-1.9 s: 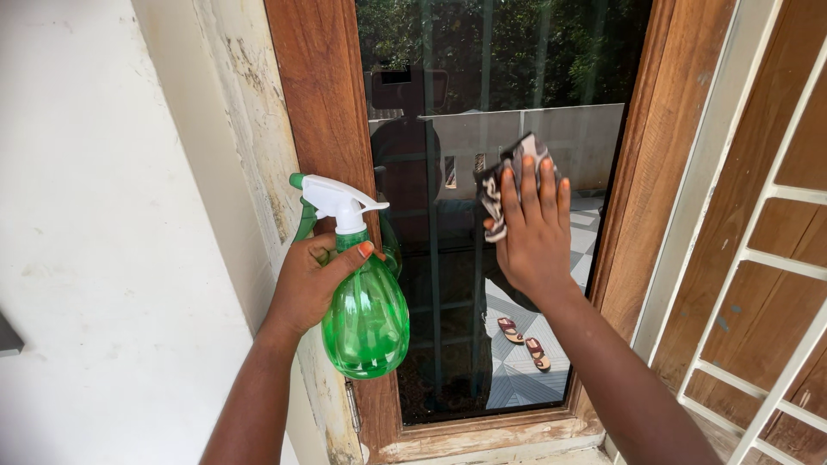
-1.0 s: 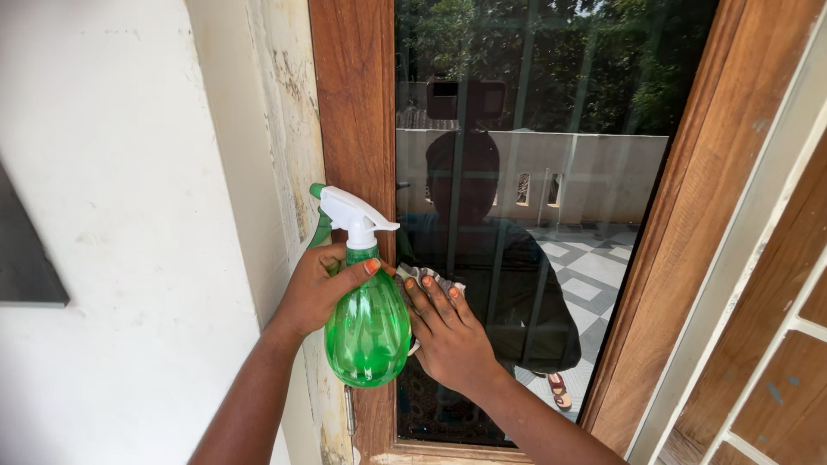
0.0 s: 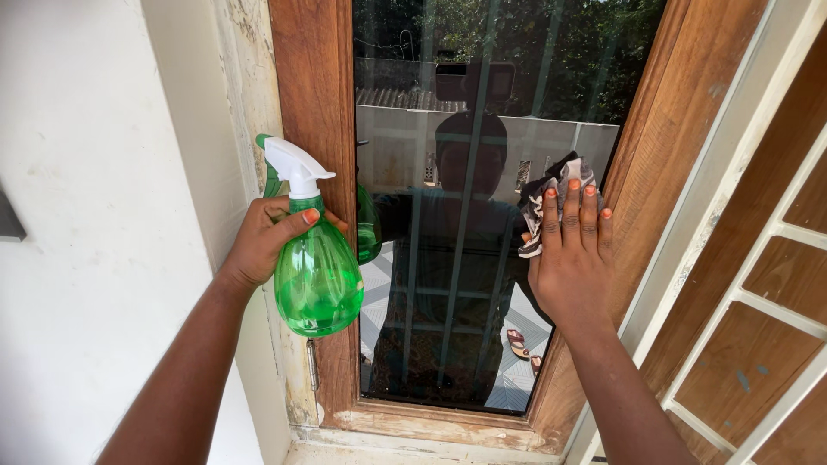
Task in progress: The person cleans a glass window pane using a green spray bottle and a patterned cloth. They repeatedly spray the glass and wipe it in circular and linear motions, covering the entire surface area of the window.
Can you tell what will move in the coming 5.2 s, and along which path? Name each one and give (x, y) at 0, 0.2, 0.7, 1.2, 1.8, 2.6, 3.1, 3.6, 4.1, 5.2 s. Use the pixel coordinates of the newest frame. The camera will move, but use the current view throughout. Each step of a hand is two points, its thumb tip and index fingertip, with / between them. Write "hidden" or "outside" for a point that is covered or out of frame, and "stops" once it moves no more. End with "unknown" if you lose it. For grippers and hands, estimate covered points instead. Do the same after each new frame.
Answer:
patterned cloth: (553, 204) (546, 219) (514, 346) (517, 290) (398, 211) (470, 316) (569, 165) (523, 343) (523, 339) (417, 386)
right hand: (544, 239)/(554, 193) (511, 252)/(547, 210) (496, 370)/(516, 333) (512, 326)/(513, 282) (397, 247)/(384, 208) (476, 340)/(452, 312) (569, 214)/(564, 166) (520, 372)/(520, 334) (531, 365)/(521, 330) (422, 411)/(409, 386)

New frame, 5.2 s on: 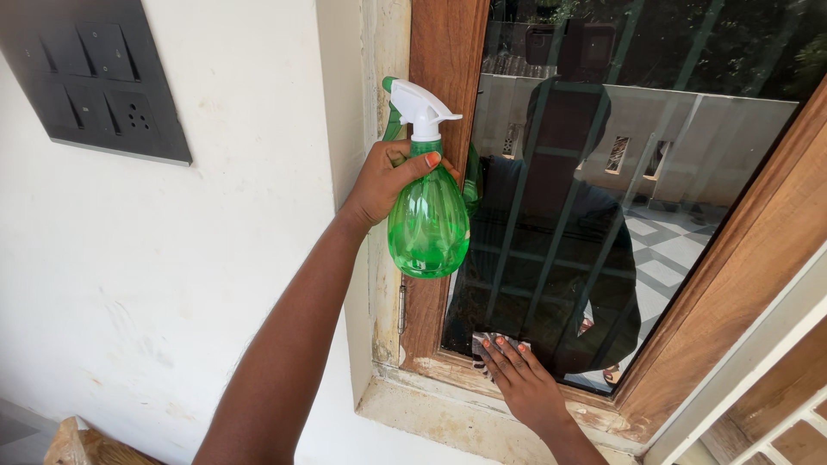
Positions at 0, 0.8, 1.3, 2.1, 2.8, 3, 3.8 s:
patterned cloth: (495, 351) (726, 161) (610, 341) (693, 202) (623, 332) (694, 211) (591, 377)
right hand: (498, 376)/(488, 350) (714, 222)/(713, 166) (600, 369)/(610, 331) (683, 248)/(684, 197) (630, 353)/(624, 315) (694, 261)/(689, 213) (558, 394)/(587, 366)

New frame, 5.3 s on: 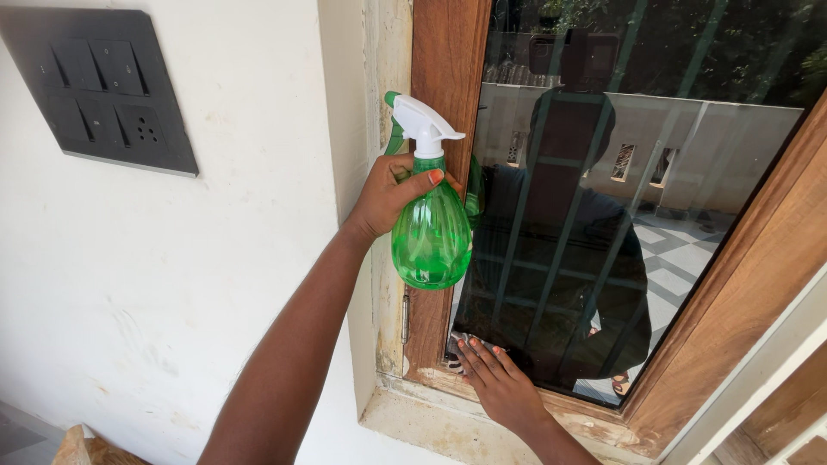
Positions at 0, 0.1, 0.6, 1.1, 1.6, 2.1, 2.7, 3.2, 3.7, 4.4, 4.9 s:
patterned cloth: (465, 353) (480, 337) (688, 217) (613, 367) (655, 279) (674, 239) (586, 362) (566, 152) (499, 205) (587, 213) (694, 228)
right hand: (467, 384)/(465, 350) (484, 363)/(476, 333) (665, 249)/(679, 225) (592, 386)/(608, 365) (639, 309)/(650, 282) (635, 267)/(665, 240) (559, 388)/(582, 358) (539, 195)/(558, 156) (480, 245)/(482, 211) (601, 246)/(573, 213) (657, 262)/(689, 225)

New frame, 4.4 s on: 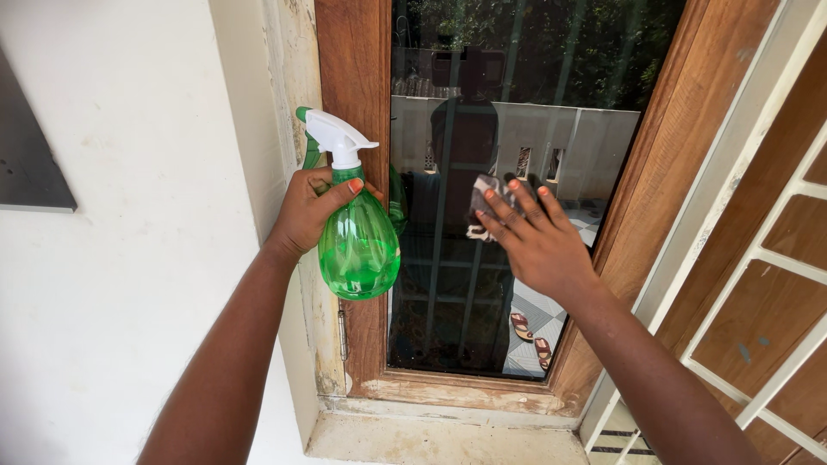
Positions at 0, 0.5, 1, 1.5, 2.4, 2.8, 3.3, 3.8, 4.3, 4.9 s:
green spray bottle: (355, 216) (354, 216) (356, 215) (358, 217) (354, 217) (352, 216) (365, 264) stops
patterned cloth: (496, 209) (579, 213) (548, 290) (501, 180) (565, 255) (564, 254) (565, 254) (546, 214) (410, 193) (452, 312)
left hand: (361, 183)/(372, 191) (362, 184)/(372, 193) (363, 185)/(374, 192) (364, 189)/(374, 191) (362, 187)/(373, 191) (361, 185)/(371, 192) (380, 235)/(383, 241) stops
right hand: (511, 237)/(485, 210) (556, 245)/(575, 211) (539, 314)/(547, 285) (469, 215)/(493, 184) (552, 285)/(545, 259) (560, 284)/(557, 253) (559, 280)/(561, 254) (530, 241)/(540, 207) (408, 233)/(398, 202) (467, 331)/(447, 310)

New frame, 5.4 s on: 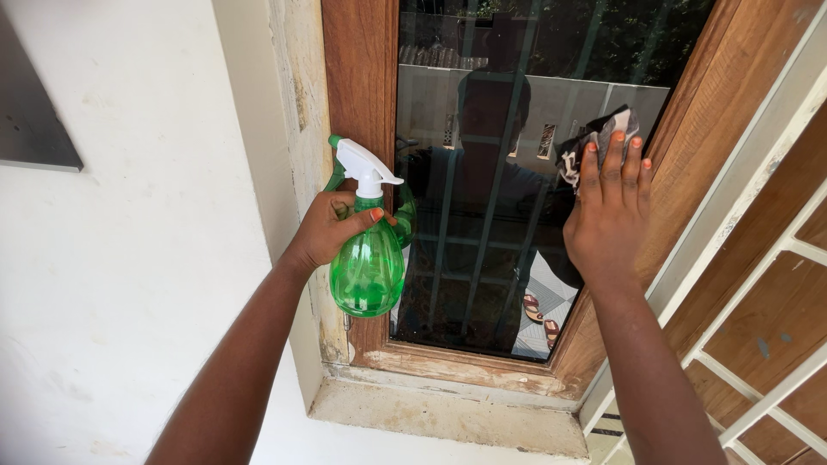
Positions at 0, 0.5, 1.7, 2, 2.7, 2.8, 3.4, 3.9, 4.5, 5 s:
patterned cloth: (597, 149) (546, 310) (497, 227) (465, 321) (487, 172) (469, 142) (412, 210) (408, 309) (466, 251) (598, 196)
right hand: (594, 192)/(591, 149) (529, 328)/(542, 300) (496, 252)/(490, 224) (475, 344)/(458, 317) (494, 202)/(478, 176) (477, 176)/(462, 148) (406, 250)/(404, 226) (418, 334)/(404, 309) (483, 272)/(457, 251) (595, 234)/(592, 191)

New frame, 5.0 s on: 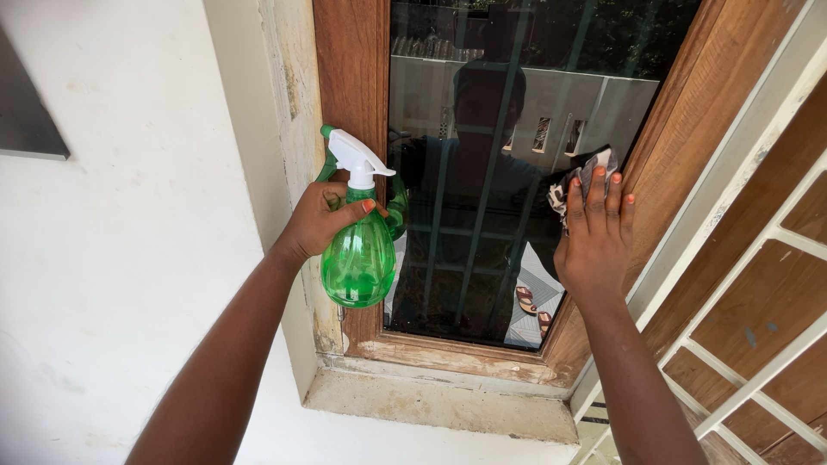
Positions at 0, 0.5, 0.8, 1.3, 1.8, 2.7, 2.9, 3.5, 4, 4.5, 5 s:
patterned cloth: (581, 185) (546, 283) (535, 320) (534, 220) (406, 168) (432, 302) (492, 250) (536, 305) (492, 324) (404, 305) (489, 284)
right hand: (578, 222)/(576, 180) (537, 313)/(545, 276) (521, 338)/(532, 310) (512, 246)/(531, 219) (408, 204)/(403, 173) (451, 323)/(429, 302) (509, 277)/(486, 255) (503, 331)/(534, 298) (448, 349)/(486, 319) (385, 339)/(402, 306) (488, 308)/(486, 282)

